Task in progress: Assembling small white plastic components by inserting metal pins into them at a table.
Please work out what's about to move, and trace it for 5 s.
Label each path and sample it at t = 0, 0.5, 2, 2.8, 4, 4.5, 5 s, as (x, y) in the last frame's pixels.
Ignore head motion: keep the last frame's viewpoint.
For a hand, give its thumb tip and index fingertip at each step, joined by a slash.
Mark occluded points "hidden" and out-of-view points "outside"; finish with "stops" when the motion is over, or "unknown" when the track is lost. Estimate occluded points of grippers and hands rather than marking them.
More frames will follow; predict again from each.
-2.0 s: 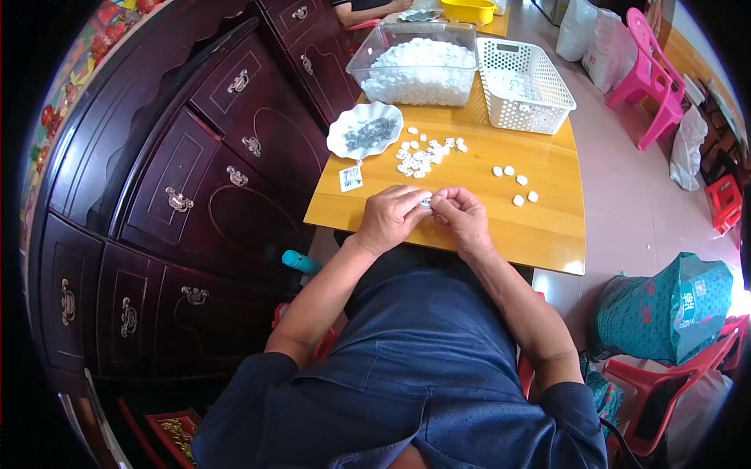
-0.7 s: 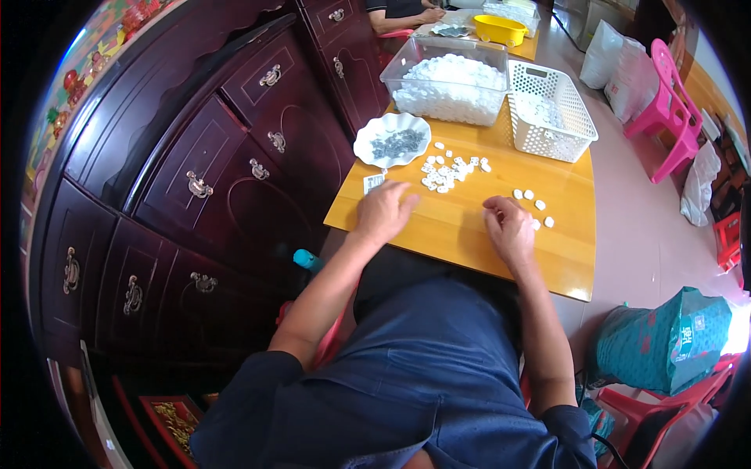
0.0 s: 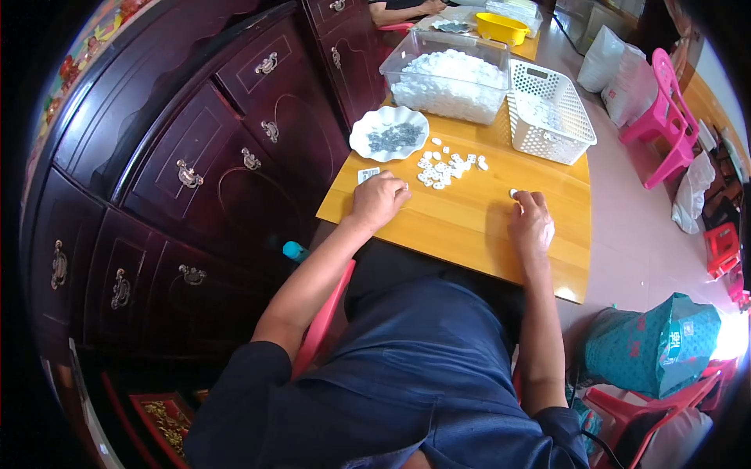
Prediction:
left hand: (408, 192)/(404, 187) (415, 190)/(403, 189) (471, 184)/(471, 186) (478, 182)/(479, 169) (463, 230)/(463, 225) (462, 254)/(459, 238) (456, 264)/(456, 250)
right hand: (519, 205)/(516, 198) (481, 212)/(480, 212) (479, 201)/(477, 205) (498, 196)/(496, 192) (491, 198)/(488, 194) (483, 202)/(482, 199) (484, 199)/(483, 197)

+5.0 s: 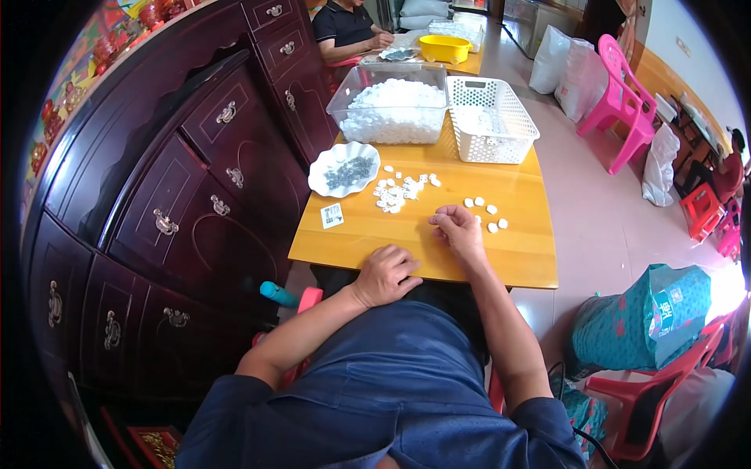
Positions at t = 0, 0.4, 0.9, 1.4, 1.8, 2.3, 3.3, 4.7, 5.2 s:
small white plastic insert: hidden hidden (406, 236) (405, 251) (403, 254) (404, 241) (402, 245) (402, 245) (410, 236)
left hand: (419, 280)/(416, 266) (419, 279)/(415, 276) (398, 232)/(397, 236) (397, 237)/(396, 238) (395, 241)/(394, 242) (393, 237)/(393, 239) (394, 241)/(393, 244) (394, 242)/(393, 243) (387, 227)/(389, 223)
right hand: (438, 214)/(437, 213) (438, 215)/(437, 214) (412, 232)/(409, 232) (405, 239)/(401, 245) (404, 242)/(402, 248) (407, 241)/(404, 237) (405, 245)/(407, 239) (402, 244)/(411, 241) (410, 234)/(418, 230)

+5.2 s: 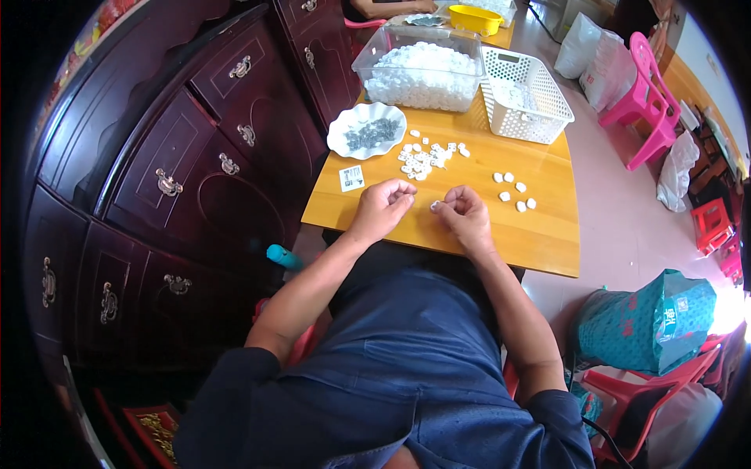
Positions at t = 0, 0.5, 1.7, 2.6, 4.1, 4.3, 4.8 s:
small white plastic insert: (435, 206) (453, 193) (443, 200) (436, 205) stops
left hand: (412, 196)/(414, 191) (422, 175)/(418, 175) (412, 197)/(414, 188) (415, 203)/(418, 193) (408, 196)/(412, 185) (412, 194)/(415, 186) (407, 191)/(409, 188)
right hand: (435, 205)/(444, 201) (455, 192)/(460, 185) (444, 200)/(448, 194) (440, 205)/(439, 200) stops

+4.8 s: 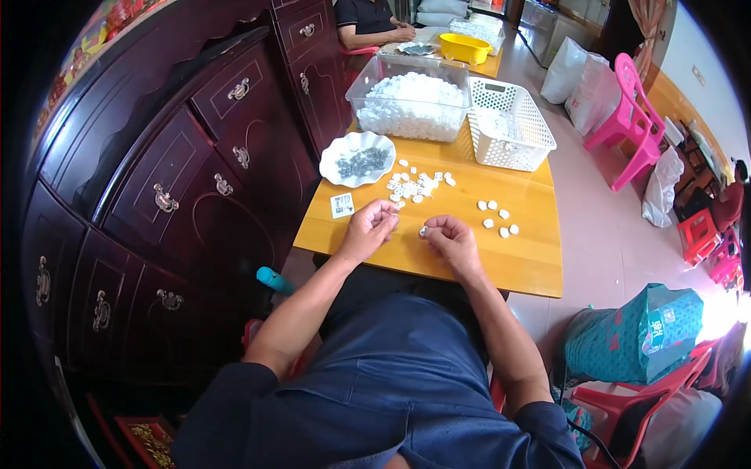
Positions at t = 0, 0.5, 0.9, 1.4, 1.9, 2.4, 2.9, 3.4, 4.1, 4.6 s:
white plastic cap shell: (395, 211) (401, 219) (405, 222) stops
left hand: (396, 219)/(397, 215) (402, 225)/(403, 213) (404, 228)/(407, 215) (407, 233)/(412, 221) stops

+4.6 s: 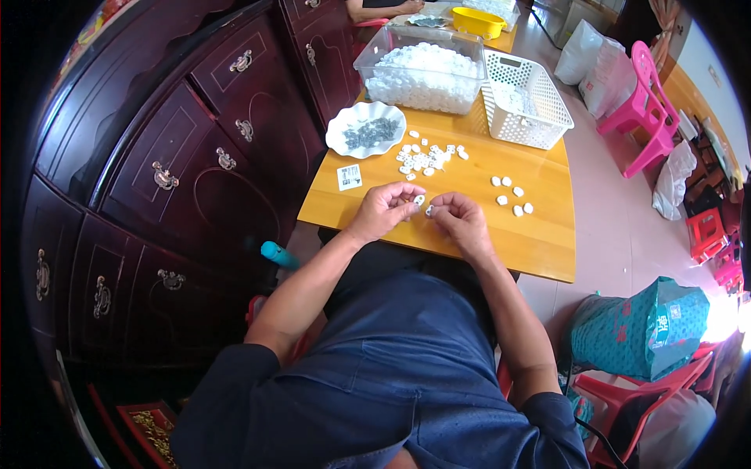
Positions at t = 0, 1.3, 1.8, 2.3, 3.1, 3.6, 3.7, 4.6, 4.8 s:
white plastic cap shell: (419, 200) (421, 201) (420, 202) (424, 207) (431, 206) (440, 199) (440, 199) (433, 204) (433, 203)
left hand: (419, 207)/(423, 194) (418, 208)/(425, 196) (417, 207)/(423, 198) (419, 212)/(425, 198) (457, 126)/(434, 68) (442, 212)/(442, 161) (438, 216)/(441, 170) (435, 211)/(438, 198) (435, 210)/(437, 199)
right hand: (434, 211)/(432, 208) (433, 211)/(431, 209) (433, 211)/(430, 207) (429, 210)/(428, 206) (431, 207)/(429, 211) (445, 199)/(437, 203) stops

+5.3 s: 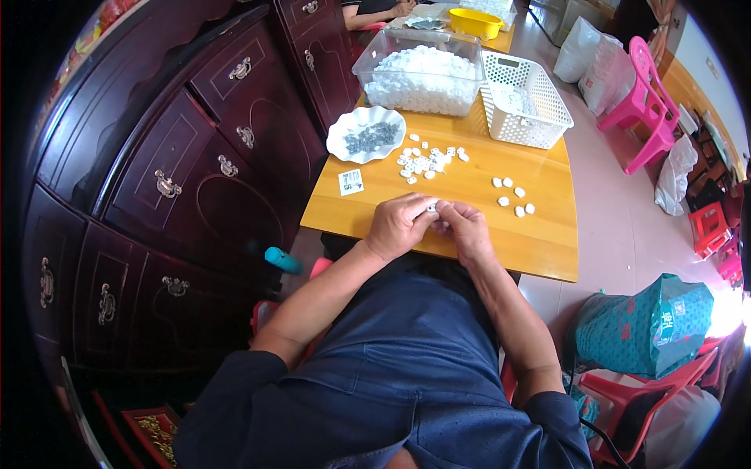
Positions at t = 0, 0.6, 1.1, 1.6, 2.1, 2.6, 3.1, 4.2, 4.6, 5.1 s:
white plastic cap shell: (432, 208) (464, 205) (486, 203) stops
small white plastic insert: hidden hidden hidden (444, 201) (459, 200) (473, 191) (468, 193) (451, 201) (428, 216) (427, 213)
left hand: (434, 214)/(436, 199) (412, 190)/(413, 179) (420, 193)/(416, 193) (440, 200)/(438, 197) (441, 192)/(442, 184) (441, 185)/(443, 171) (446, 207)/(443, 200) (439, 235)/(441, 232) (425, 205)/(425, 206) (424, 207)/(424, 207)
right hand: (441, 203)/(431, 212) (490, 195)/(491, 199) (471, 199)/(473, 199) (449, 205)/(451, 202) (464, 196)/(460, 204) (478, 190)/(473, 194) (473, 190)/(470, 196) (456, 195)/(455, 201) (431, 210)/(432, 216) (431, 210)/(427, 209)

